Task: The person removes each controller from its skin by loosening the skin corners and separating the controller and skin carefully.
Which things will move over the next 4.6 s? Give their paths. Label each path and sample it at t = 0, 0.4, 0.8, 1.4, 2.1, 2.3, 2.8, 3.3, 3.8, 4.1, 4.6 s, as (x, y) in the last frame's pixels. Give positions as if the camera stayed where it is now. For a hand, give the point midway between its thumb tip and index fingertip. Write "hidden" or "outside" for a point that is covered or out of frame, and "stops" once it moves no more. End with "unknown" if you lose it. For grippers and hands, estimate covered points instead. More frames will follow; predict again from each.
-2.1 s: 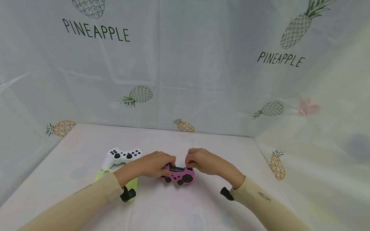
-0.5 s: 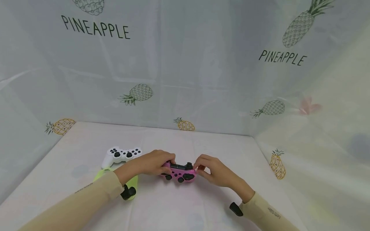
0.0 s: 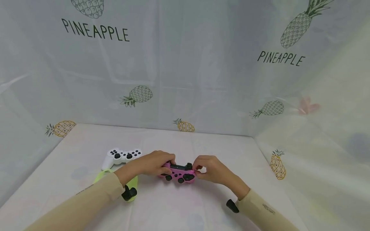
pink silicone controller skin: (177, 175) (178, 174) (177, 174) (177, 173) (176, 174) (176, 173) (176, 174) (175, 175) (176, 179) (176, 181) (176, 184)
right hand: (196, 175) (196, 175) (198, 180) (199, 183) (193, 172) (188, 168) (183, 168) (181, 170) (182, 174) (183, 177) (185, 183)

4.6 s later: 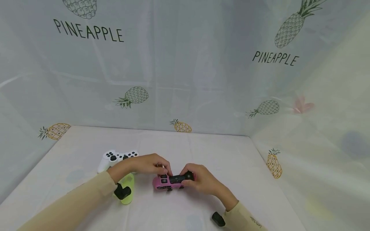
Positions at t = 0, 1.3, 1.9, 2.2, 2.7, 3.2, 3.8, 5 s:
black game controller: (175, 179) (179, 187) (180, 188) (179, 185) (177, 177) (174, 173) (173, 170) (173, 169)
pink silicone controller skin: (173, 185) (174, 192) (175, 193) (175, 190) (174, 182) (173, 177) (172, 174) (172, 173)
left hand: (168, 178) (170, 187) (171, 188) (170, 182) (161, 173) (156, 171) (157, 167) (164, 163)
right hand: (182, 184) (186, 190) (187, 190) (186, 188) (183, 181) (180, 175) (178, 170) (178, 169)

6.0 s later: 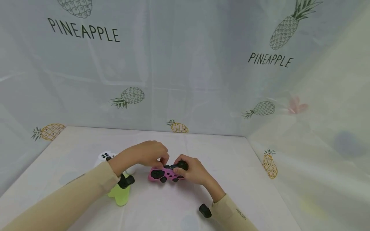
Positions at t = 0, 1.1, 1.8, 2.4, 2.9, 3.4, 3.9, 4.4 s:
left hand: (161, 170) (162, 172) (163, 170) (161, 168) (155, 168) stops

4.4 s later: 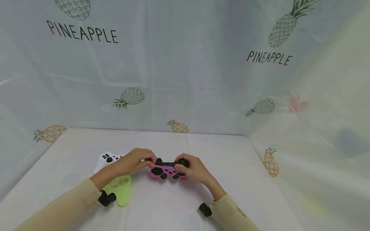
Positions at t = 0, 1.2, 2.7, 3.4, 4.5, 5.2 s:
left hand: (153, 168) (156, 160) (160, 161) (160, 158) (162, 161) (161, 165)
right hand: (175, 167) (175, 164) (180, 166) stops

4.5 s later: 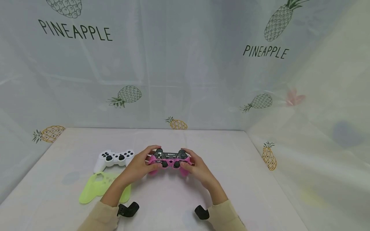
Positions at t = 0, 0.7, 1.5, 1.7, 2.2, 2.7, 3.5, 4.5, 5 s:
pink silicone controller skin: (171, 164) (169, 166) (169, 168) stops
left hand: (161, 158) (160, 162) (161, 165) stops
right hand: (181, 158) (180, 160) (180, 162) (181, 163) (179, 167) (178, 168) (179, 168) (181, 178) (179, 173)

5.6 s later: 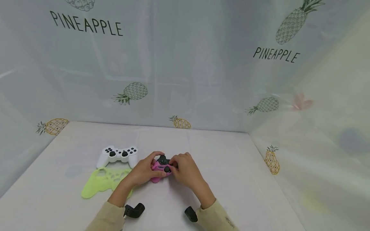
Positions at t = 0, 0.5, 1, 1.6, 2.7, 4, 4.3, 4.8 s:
left hand: (165, 166) (164, 166) (164, 167) (163, 167) (163, 166) (159, 163) (157, 169) (156, 174)
right hand: (170, 169) (171, 170) (170, 170) (170, 175) (178, 169) (187, 165) (187, 167) (185, 174)

